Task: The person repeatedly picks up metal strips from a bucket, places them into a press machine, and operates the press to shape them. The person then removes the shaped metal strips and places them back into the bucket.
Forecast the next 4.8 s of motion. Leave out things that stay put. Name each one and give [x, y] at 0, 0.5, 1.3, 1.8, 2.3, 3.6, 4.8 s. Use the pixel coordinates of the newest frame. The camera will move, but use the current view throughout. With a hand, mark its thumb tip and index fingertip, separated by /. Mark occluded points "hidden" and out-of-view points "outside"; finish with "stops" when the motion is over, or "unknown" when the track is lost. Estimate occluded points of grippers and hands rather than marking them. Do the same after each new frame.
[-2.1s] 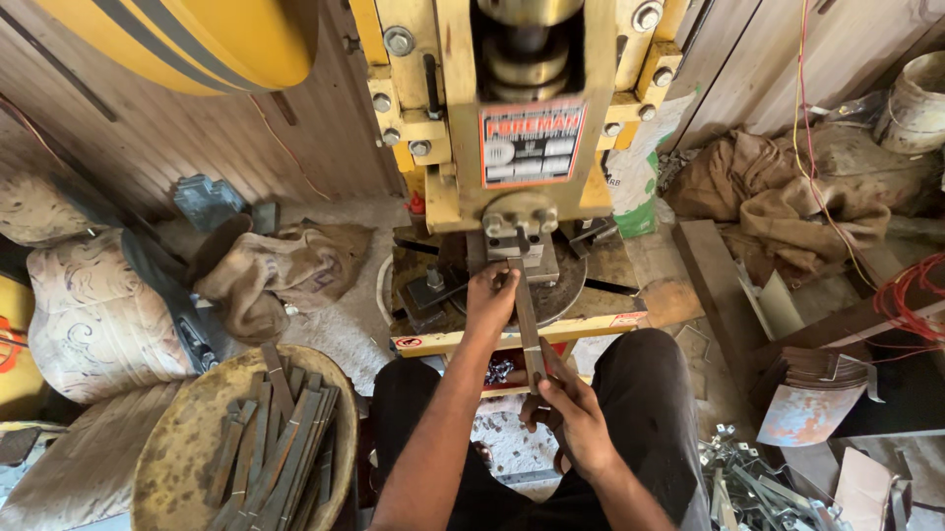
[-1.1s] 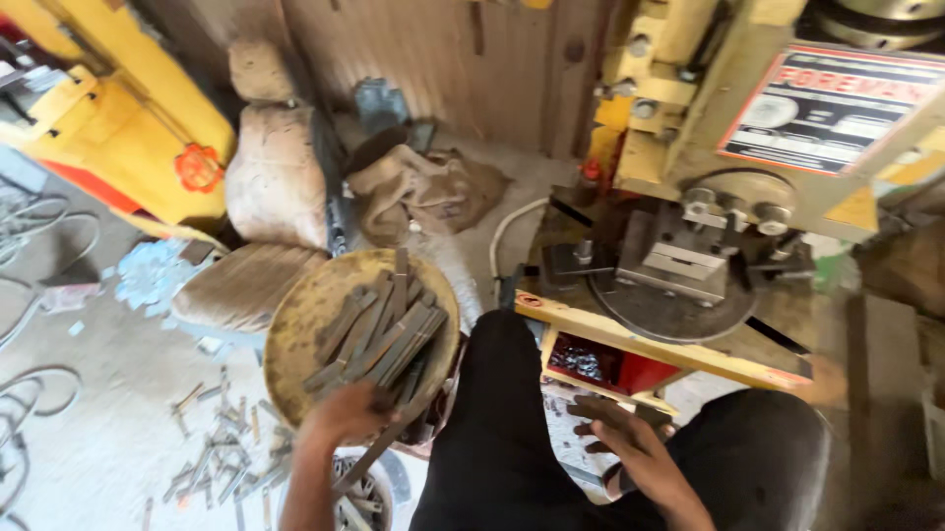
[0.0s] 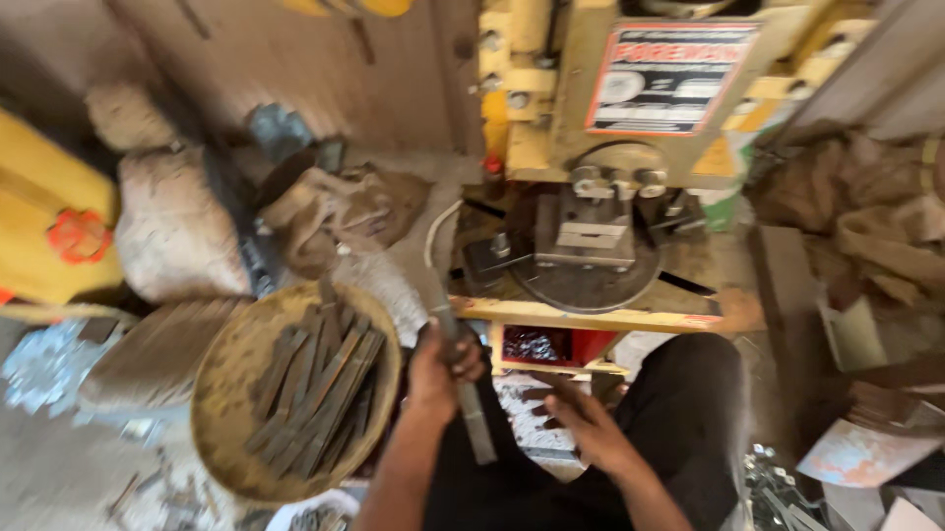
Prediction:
flat metal strip: [461, 375] [605, 314] [592, 317] [592, 317] [594, 320] [587, 316] [571, 329]
left hand: [430, 320]/[460, 313] [604, 316]/[604, 316] [594, 264]/[593, 257] [594, 264]/[592, 256] [593, 274]/[581, 255] [587, 265]/[582, 253] [580, 289]/[580, 284]
right hand: [547, 397]/[541, 381] [616, 374]/[618, 341] [601, 378]/[605, 337] [601, 375]/[606, 337] [601, 361]/[583, 351] [598, 379]/[602, 339] [570, 399]/[559, 374]

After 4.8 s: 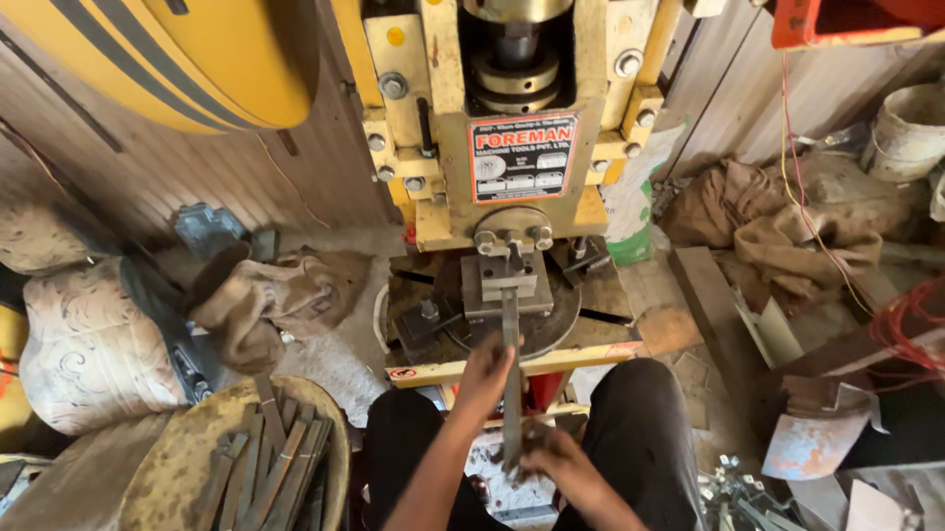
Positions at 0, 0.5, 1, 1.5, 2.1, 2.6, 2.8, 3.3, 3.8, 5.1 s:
flat metal strip: [512, 381] outside hidden hidden hidden hidden hidden hidden hidden hidden
rusty flat metal strip: [281, 473] [281, 473] [281, 473] [277, 477] [342, 445] [536, 356] [536, 360] [522, 365] [520, 362] [530, 397]
left hand: [513, 340]/[514, 336] outside [276, 487]/[264, 483] [290, 485]/[261, 469] [351, 421]/[354, 418] [536, 355]/[538, 346] [528, 336]/[529, 335] [519, 320]/[511, 317] [521, 320]/[515, 315] [535, 372]/[528, 374]
right hand: [522, 452]/[510, 428] [525, 454]/[513, 443] [532, 454]/[518, 446] [527, 455]/[513, 448] [527, 456]/[514, 439] [557, 418]/[552, 388] [545, 421]/[547, 382] [532, 424]/[536, 381] [533, 420]/[536, 379] [557, 416]/[547, 393]

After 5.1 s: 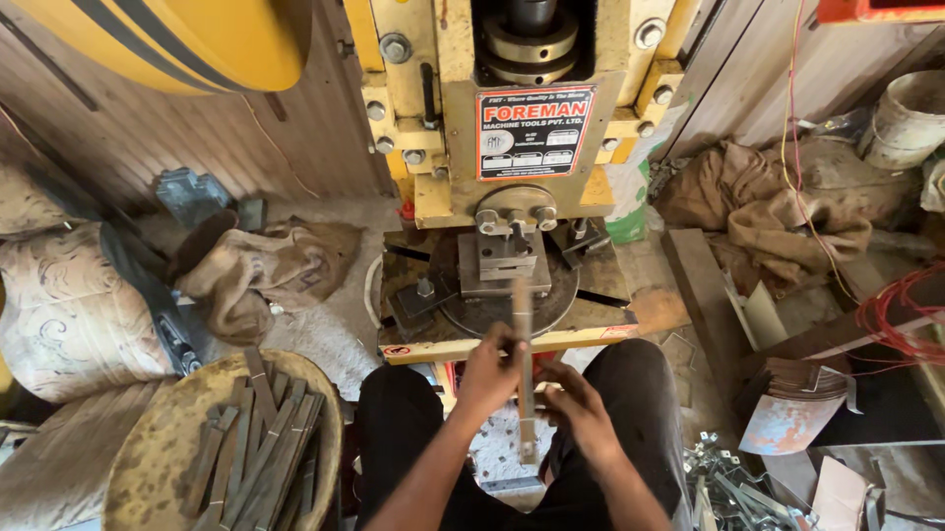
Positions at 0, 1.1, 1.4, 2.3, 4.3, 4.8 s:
rusty flat metal strip: [524, 369] [521, 338] [519, 337] [471, 364] hidden hidden
left hand: [527, 342]/[520, 345] [512, 286]/[509, 286] [511, 286]/[507, 292] [488, 349]/[477, 326] [373, 379]/[362, 362] [517, 332]/[516, 327]
right hand: [549, 386]/[539, 363] [532, 398]/[535, 355] [532, 399]/[534, 356] [473, 439]/[461, 425] [495, 388]/[490, 371] [533, 397]/[532, 365]

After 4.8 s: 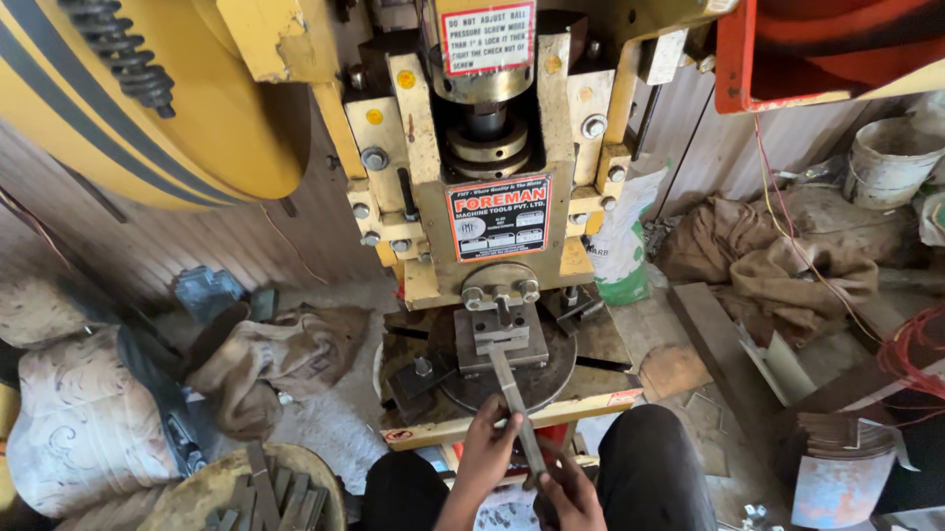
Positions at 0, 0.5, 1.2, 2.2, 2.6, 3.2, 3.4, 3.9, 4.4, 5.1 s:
flat metal strip: [517, 412] [523, 418] [521, 420] [554, 464] [527, 407] [526, 422] [525, 419] [520, 410] [476, 485] hidden
left hand: [519, 414]/[518, 409] [513, 370]/[515, 365] [514, 368]/[518, 362] [554, 469]/[557, 452] [533, 413]/[527, 419] [518, 367]/[514, 365] [517, 368]/[517, 364] [513, 368]/[511, 371] [480, 455]/[479, 448] outside
right hand: [544, 482]/[541, 448] [532, 479]/[537, 429] [530, 470]/[533, 424] [625, 476]/[594, 503] [550, 466]/[544, 430] [540, 480]/[538, 441] [544, 479]/[538, 442] [536, 471]/[530, 435] outside [502, 515]/[494, 507]

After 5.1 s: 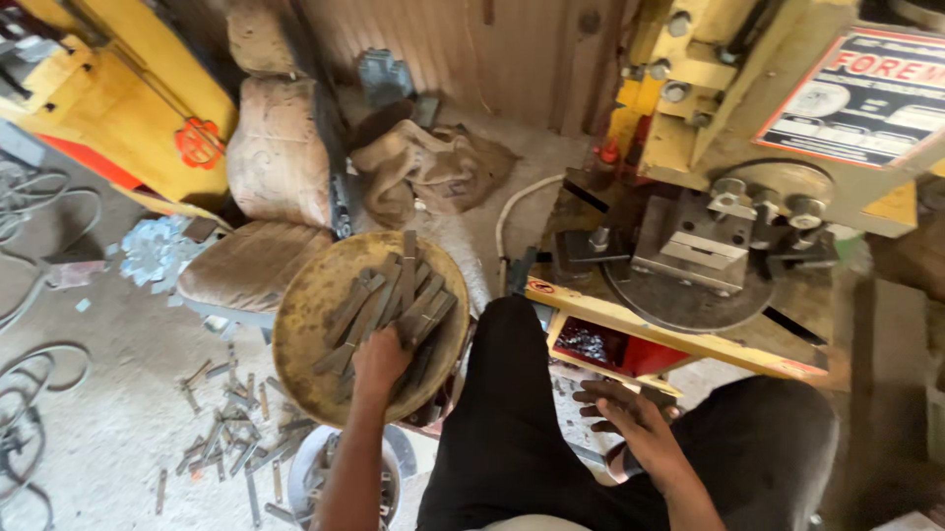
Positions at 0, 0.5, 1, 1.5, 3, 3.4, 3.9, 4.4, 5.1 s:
flat metal strip: hidden hidden hidden [363, 345] [545, 351] [682, 334] [668, 334] stops
left hand: [414, 342]/[393, 339] [417, 349]/[409, 342] [414, 359]/[404, 344] [385, 340]/[380, 336] [546, 309]/[550, 303] [680, 330]/[680, 327] [680, 279]/[677, 276] stops
right hand: [600, 401]/[590, 389] [609, 403]/[594, 391] [604, 409]/[591, 400] [603, 406]/[592, 397] [597, 405]/[598, 370] [678, 409]/[683, 380] [661, 399]/[677, 358] stops

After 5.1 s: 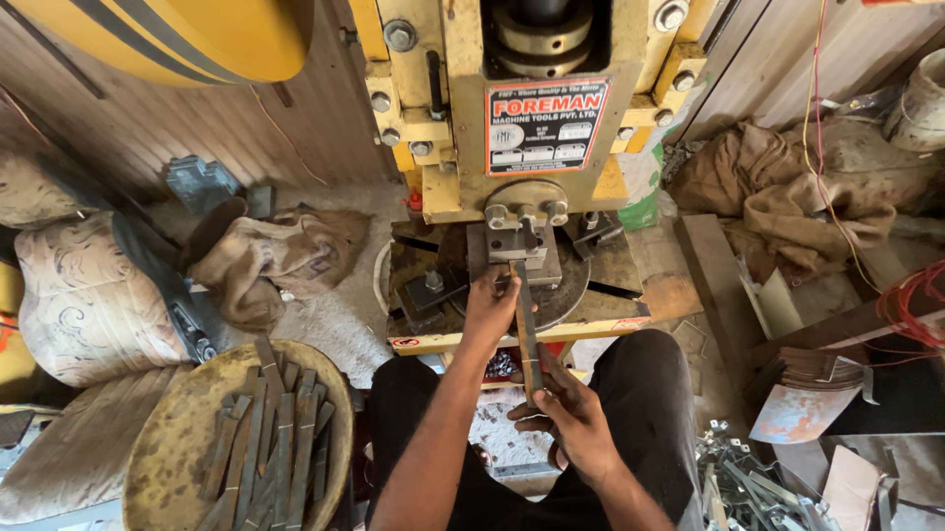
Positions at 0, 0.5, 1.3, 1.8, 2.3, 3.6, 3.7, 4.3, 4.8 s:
flat metal strip: [527, 333] [531, 330] [532, 323] [532, 328] [529, 334] [382, 451] [339, 511] hidden hidden
flat metal strip: hidden hidden hidden hidden hidden hidden hidden [266, 442] [512, 376]
left hand: [521, 279]/[518, 271] [523, 286]/[513, 269] [542, 334]/[538, 331] [522, 285]/[511, 268] [522, 285]/[526, 274] [385, 436]/[379, 431] [344, 493]/[339, 466] [281, 444]/[267, 446] [509, 368]/[507, 360]
right hand: [538, 391]/[541, 348] [535, 364]/[533, 344] [550, 375]/[549, 339] [545, 383]/[549, 342] [539, 381]/[540, 341] [510, 416]/[497, 411] [512, 411]/[500, 403] [516, 413]/[505, 408] [529, 409]/[523, 379]

